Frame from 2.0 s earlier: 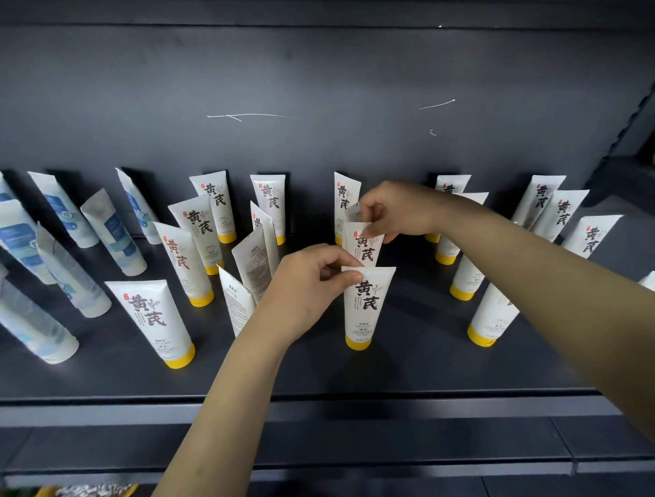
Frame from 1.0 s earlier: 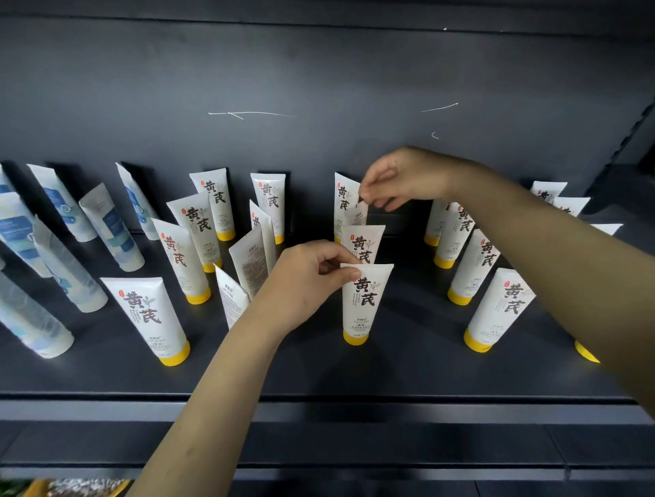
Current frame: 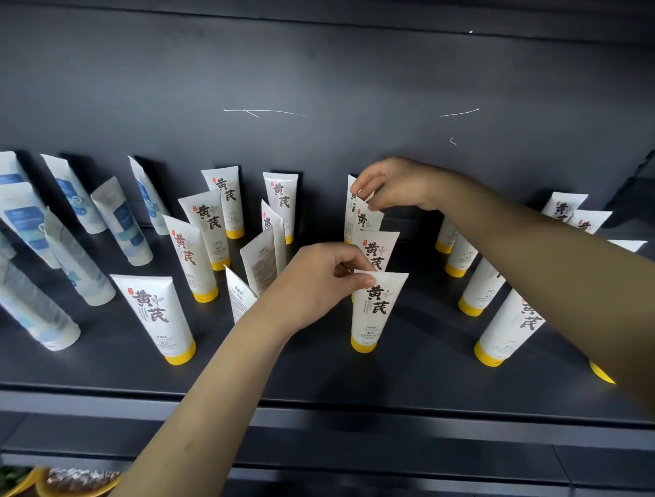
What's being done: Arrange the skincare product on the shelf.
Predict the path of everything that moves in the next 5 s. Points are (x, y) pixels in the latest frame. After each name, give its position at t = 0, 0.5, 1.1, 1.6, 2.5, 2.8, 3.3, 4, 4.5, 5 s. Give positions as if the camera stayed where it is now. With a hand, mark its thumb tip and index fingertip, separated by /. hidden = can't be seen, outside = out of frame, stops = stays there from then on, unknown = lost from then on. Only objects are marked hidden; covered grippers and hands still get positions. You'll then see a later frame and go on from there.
white tube with yellow cap: (365, 219) (367, 220) (368, 218) (361, 235) stops
white tube with yellow cap: (353, 201) (353, 201) (353, 201) (359, 190) (370, 191) (367, 190) (365, 192) (331, 215) stops
white tube with yellow cap: (241, 295) (241, 295) (241, 295) (241, 295) (241, 295) (241, 295) (241, 295) (241, 295) (241, 295) (245, 318)
left hand: (375, 278)/(374, 277) (373, 278)/(374, 274) (374, 277)/(375, 274) (375, 279)/(375, 276) (376, 277)/(377, 275) (375, 277)/(376, 275) (373, 278)/(378, 272) (277, 242)/(285, 219) (231, 290)/(246, 267) (224, 284)/(227, 281)
right hand: (371, 210)/(352, 197) (376, 208)/(365, 204) (373, 206)/(367, 202) (364, 192)/(367, 189) (381, 187)/(379, 182) (377, 184)/(375, 178) (379, 187)/(378, 174) (378, 191)/(364, 179) (292, 224)/(270, 212) (241, 240)/(242, 242)

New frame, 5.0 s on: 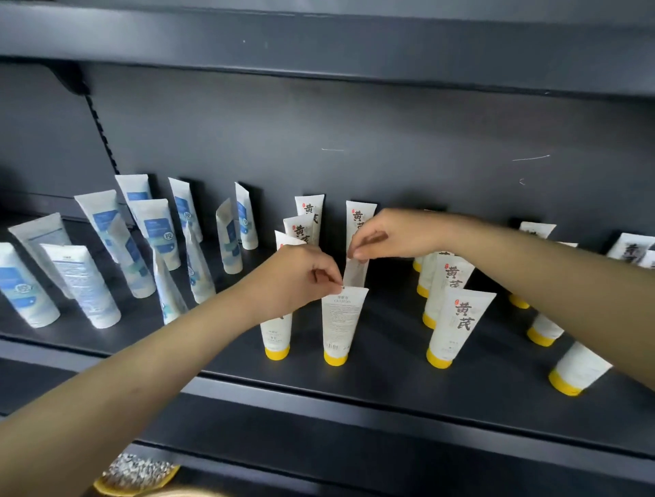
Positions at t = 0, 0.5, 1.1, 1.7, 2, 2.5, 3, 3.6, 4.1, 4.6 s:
white tube with yellow cap: (341, 324) (342, 328) (343, 329) (346, 325) (351, 323) (356, 321) stops
white tube with yellow cap: (355, 274) (357, 283) (365, 289) (367, 281) (366, 274) (362, 268) stops
white tube with yellow cap: (359, 249) (359, 249) (359, 249) (359, 249) (359, 249) (359, 249) (359, 249) (359, 241) stops
left hand: (341, 289)/(342, 287) (349, 286)/(363, 274) (346, 305)/(360, 296) (348, 298)/(354, 291) (352, 295)/(355, 290) (357, 291)/(362, 287) (359, 286)/(360, 285) stops
right hand: (352, 255)/(347, 257) (362, 264)/(358, 258) (368, 266)/(363, 259) (368, 266)/(368, 265) (366, 258)/(366, 256) (361, 254)/(358, 249) (370, 219)/(371, 218) (370, 234)/(358, 228) (373, 228)/(366, 224) (375, 227)/(366, 222)

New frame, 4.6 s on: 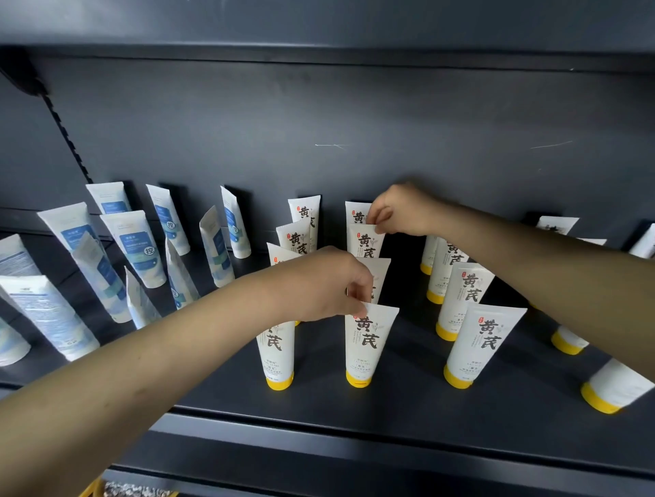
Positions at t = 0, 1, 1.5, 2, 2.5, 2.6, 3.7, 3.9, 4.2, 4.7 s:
white tube with yellow cap: (276, 353) (278, 342) (278, 334) (274, 330) (272, 334) stops
white tube with yellow cap: (283, 255) (276, 272) (281, 270) (282, 268) (281, 271) (282, 271) (304, 305) (304, 305) (304, 305) (286, 272)
left hand: (369, 308)/(367, 305) (261, 323)/(275, 301) (264, 312)/(271, 302) (259, 305)/(266, 295) (259, 311)/(266, 300) (258, 313)/(267, 299) (275, 288)/(277, 269) (283, 286)/(285, 267) (280, 268)/(280, 253) (272, 260)/(277, 246)
right hand: (380, 231)/(370, 226) (278, 265)/(273, 245) (289, 264)/(285, 251) (289, 263)/(287, 254) (284, 267)/(286, 256) (288, 262)/(288, 252) (367, 258)/(358, 237) (381, 257)/(372, 236) (371, 247)/(360, 232) (312, 226)/(299, 210)

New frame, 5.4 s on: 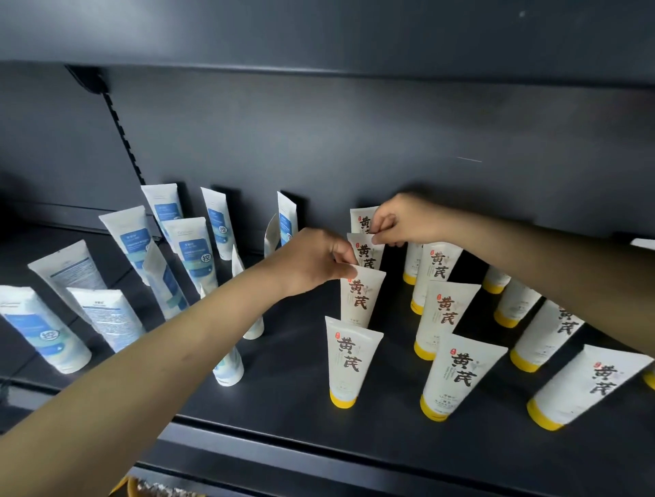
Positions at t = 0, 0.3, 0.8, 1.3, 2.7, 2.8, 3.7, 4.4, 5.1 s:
white tube with yellow cap: (456, 376) (456, 376) (456, 376) (456, 376) (456, 376) (456, 376) (454, 376) (453, 377) (442, 387)
left hand: (356, 272)/(355, 271) (357, 272)/(355, 272) (356, 274)/(354, 274) (355, 274)/(354, 275) (353, 272)/(352, 272) (355, 270)/(351, 273) (358, 330)/(360, 328) (358, 335)/(358, 328) outside
right hand: (373, 240)/(373, 237) (374, 237)/(379, 235) (371, 212)/(364, 195) (376, 216)/(376, 211) (367, 249)/(369, 246) (368, 250)/(370, 246) (468, 378)/(480, 367) (474, 378)/(460, 349) outside

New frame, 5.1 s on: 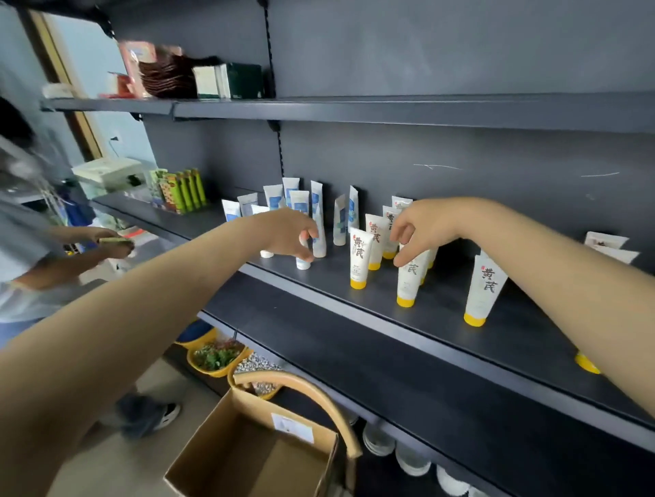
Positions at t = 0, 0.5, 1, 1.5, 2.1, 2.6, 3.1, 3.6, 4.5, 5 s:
white and blue tube: (304, 253) (304, 253) (289, 239) (299, 238) stops
white and blue tube: (232, 211) (232, 211) (217, 224) (232, 224) stops
left hand: (313, 258)/(316, 238) (238, 258)/(243, 235) (149, 224)/(168, 208) (157, 203)/(174, 191) (188, 191)/(202, 182) (222, 201)/(233, 193) (230, 206)/(236, 204) (232, 205)/(237, 204) (248, 196)/(257, 194) (246, 194)/(249, 194)
right hand: (391, 266)/(389, 244) (308, 260)/(313, 237) (207, 223)/(226, 207) (196, 206)/(210, 195) (226, 195)/(236, 185) (244, 204)/(250, 206) (250, 212)/(249, 197) (258, 212)/(250, 204) (273, 199)/(278, 198) (273, 197)/(281, 199)

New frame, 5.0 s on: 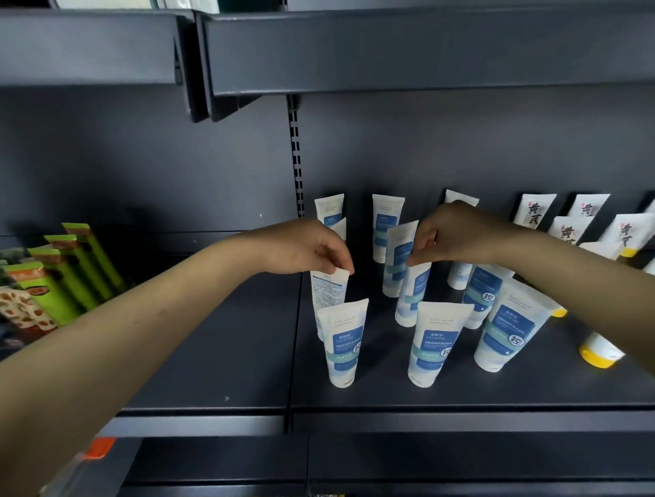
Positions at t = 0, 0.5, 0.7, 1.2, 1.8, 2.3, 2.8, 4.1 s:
white and blue tube: (329, 291) (327, 293) (329, 293) (332, 287) (342, 285) stops
white and blue tube: (399, 257) (399, 257) (399, 257) (399, 257) (399, 257) (398, 256) (413, 246) (415, 247)
white and blue tube: (339, 230) (339, 230) (339, 230) (339, 230) (339, 230) (334, 244) (337, 246) (337, 249)
left hand: (336, 270)/(356, 271) (351, 264)/(331, 264) (349, 271)/(333, 270) (337, 280)/(332, 271) (342, 261)/(351, 260) (345, 239)/(341, 220) (329, 233)/(337, 224) (333, 221)/(337, 221)
right hand: (404, 260)/(413, 256) (408, 257)/(418, 255) (406, 260)/(415, 259) (425, 262)/(417, 259) (424, 264)/(415, 258) (406, 231)/(394, 216) (419, 225)/(417, 225) (394, 207)/(389, 192)

